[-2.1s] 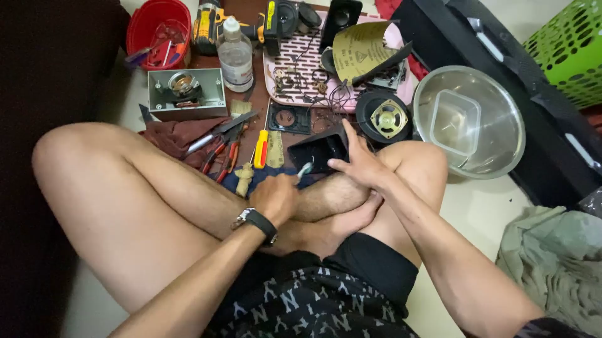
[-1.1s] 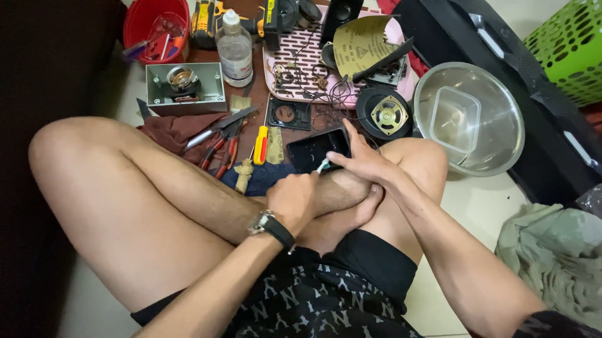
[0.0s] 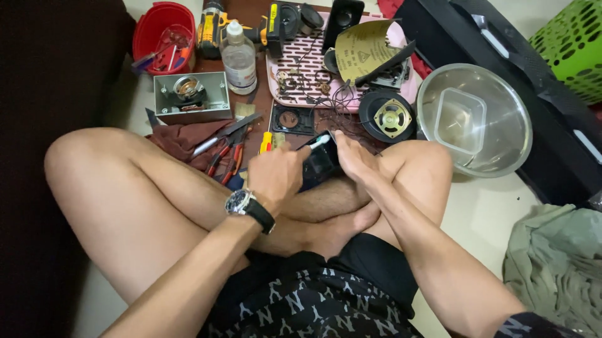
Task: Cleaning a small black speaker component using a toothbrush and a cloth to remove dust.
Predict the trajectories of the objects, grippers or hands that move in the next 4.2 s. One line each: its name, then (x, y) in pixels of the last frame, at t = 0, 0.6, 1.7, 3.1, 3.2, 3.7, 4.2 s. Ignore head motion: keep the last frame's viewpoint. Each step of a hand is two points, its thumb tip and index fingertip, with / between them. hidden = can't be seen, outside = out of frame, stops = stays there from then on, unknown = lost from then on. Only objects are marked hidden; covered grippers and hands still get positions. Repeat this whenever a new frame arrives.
white and teal toothbrush: (306, 150) (311, 174) (302, 170) (312, 173) (300, 173) (308, 176) (287, 174)
left hand: (296, 161)/(312, 152) (298, 183)/(318, 174) (286, 196)/(302, 175) (301, 202)/(315, 180) (290, 199)/(301, 177) (297, 203)/(310, 188) (278, 192)/(289, 176)
right hand: (335, 126)/(336, 134) (337, 132)/(334, 134) (328, 142)/(335, 138) (323, 174)/(347, 137) stops

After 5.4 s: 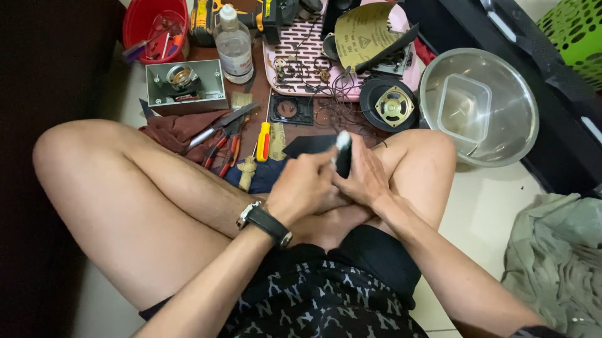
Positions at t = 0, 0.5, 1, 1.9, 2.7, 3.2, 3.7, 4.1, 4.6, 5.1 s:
white and teal toothbrush: (334, 160) (319, 161) (325, 155) (298, 155) (304, 154) (300, 160) (302, 158) (284, 158) (314, 160) (293, 154)
left hand: (332, 177)/(342, 168) (311, 172)/(321, 155) (315, 168)/(327, 150) (295, 161)/(304, 152) (308, 148)/(303, 176) (304, 156)/(295, 184) (308, 164)/(306, 177) (289, 156)/(278, 176) (324, 162)/(311, 183) (301, 158)/(292, 182)
right hand: (325, 171)/(344, 135) (320, 173)/(340, 132) (321, 174)/(342, 132) (316, 178)/(336, 126) (313, 171)/(332, 130) (317, 164)/(338, 127) (317, 169)/(339, 129) (318, 167)/(338, 127) (319, 168)/(339, 128) (329, 154)/(344, 124)

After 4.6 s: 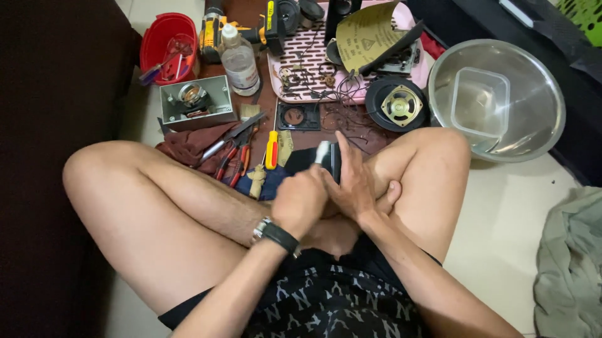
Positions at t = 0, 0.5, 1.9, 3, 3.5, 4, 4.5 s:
black plastic speaker housing: (313, 161) (318, 156) (319, 162) (321, 155) (325, 166) (322, 151) (317, 155)
white and teal toothbrush: (316, 164) (293, 160) (295, 170) (325, 159) (322, 162) (283, 169) (282, 165)
left hand: (325, 166)/(315, 187) (301, 163)/(295, 187) (299, 177)/(297, 201) (327, 162)/(317, 180) (329, 162)/(312, 184) (283, 174)/(288, 175) (283, 174)/(288, 160)
right hand: (320, 172)/(338, 131) (329, 158)/(344, 126) (325, 181)/(336, 126) (330, 182)/(338, 129) (321, 191)/(334, 132) (339, 174)/(338, 127) (333, 177)/(334, 135)

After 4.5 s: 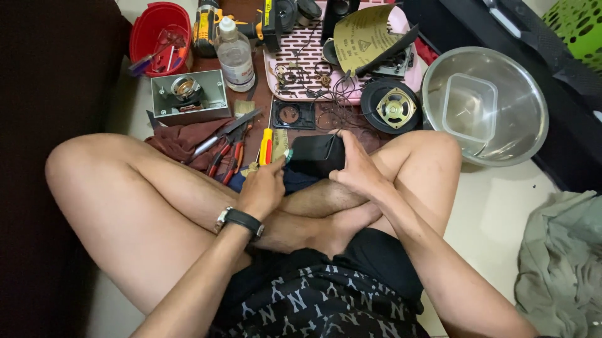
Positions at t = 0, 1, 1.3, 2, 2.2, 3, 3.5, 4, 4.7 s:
white and teal toothbrush: (281, 163) (289, 164) (303, 173) (317, 169) (321, 151) (284, 168) (283, 158) (311, 156) (303, 162)
left hand: (282, 173)/(287, 158) (294, 180)/(301, 163) (298, 179)/(311, 165) (318, 175)/(321, 161) (322, 153)/(325, 139) (285, 181)/(290, 163) (288, 164)/(292, 153) (312, 164)/(316, 150) (305, 173)/(313, 155)

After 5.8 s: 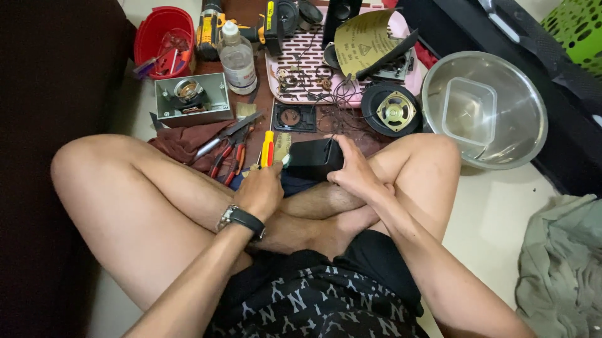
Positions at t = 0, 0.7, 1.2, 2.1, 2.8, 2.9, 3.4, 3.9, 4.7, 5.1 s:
black plastic speaker housing: (314, 159) (314, 157) (300, 145) stops
white and teal toothbrush: (278, 170) (277, 167) (295, 179) (485, 140) (491, 133) (484, 136) (507, 127) (481, 136) (498, 122) (313, 126)
left hand: (278, 177)/(285, 170) (276, 168)/(281, 159) (296, 166)/(305, 161) (512, 178)/(501, 173) (500, 168)/(492, 169) (498, 166)/(491, 167) (467, 171)/(463, 172) (402, 188)/(403, 182) (378, 178)/(380, 180) (317, 140)/(320, 132)
right hand: (329, 182)/(328, 139) (330, 179)/(330, 134) (339, 144)/(343, 131) (492, 148)/(493, 157) (507, 143)/(494, 158) (501, 144)/(492, 158) (515, 145)/(494, 155) (482, 165)/(465, 171) (485, 156)/(476, 156) (303, 180)/(311, 183)

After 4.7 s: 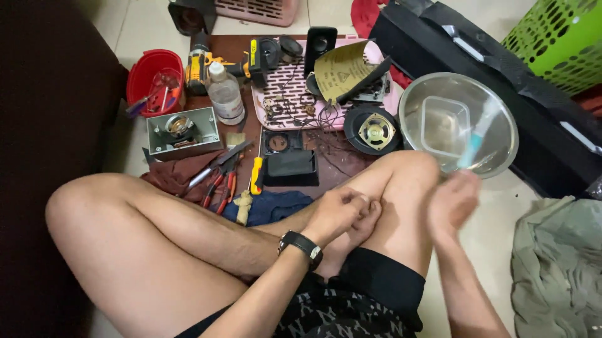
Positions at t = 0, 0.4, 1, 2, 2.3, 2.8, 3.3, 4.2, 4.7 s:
black plastic speaker housing: (291, 168) (291, 168) (297, 174) stops
white and teal toothbrush: (474, 144) (302, 155) (273, 180) (280, 179) (281, 178) (303, 190) (271, 187) (303, 192) (278, 180)
left hand: (366, 201)/(368, 203) (306, 168)/(309, 160) (270, 195)/(274, 177) (281, 197)/(279, 178) (282, 195)/(283, 179) (301, 213)/(306, 193) (271, 211)/(273, 188) (297, 213)/(304, 193) (276, 199)/(280, 180)
right hand: (466, 176)/(458, 175) (295, 205)/(303, 207) (302, 194)/(318, 168) (308, 193)/(327, 168) stops

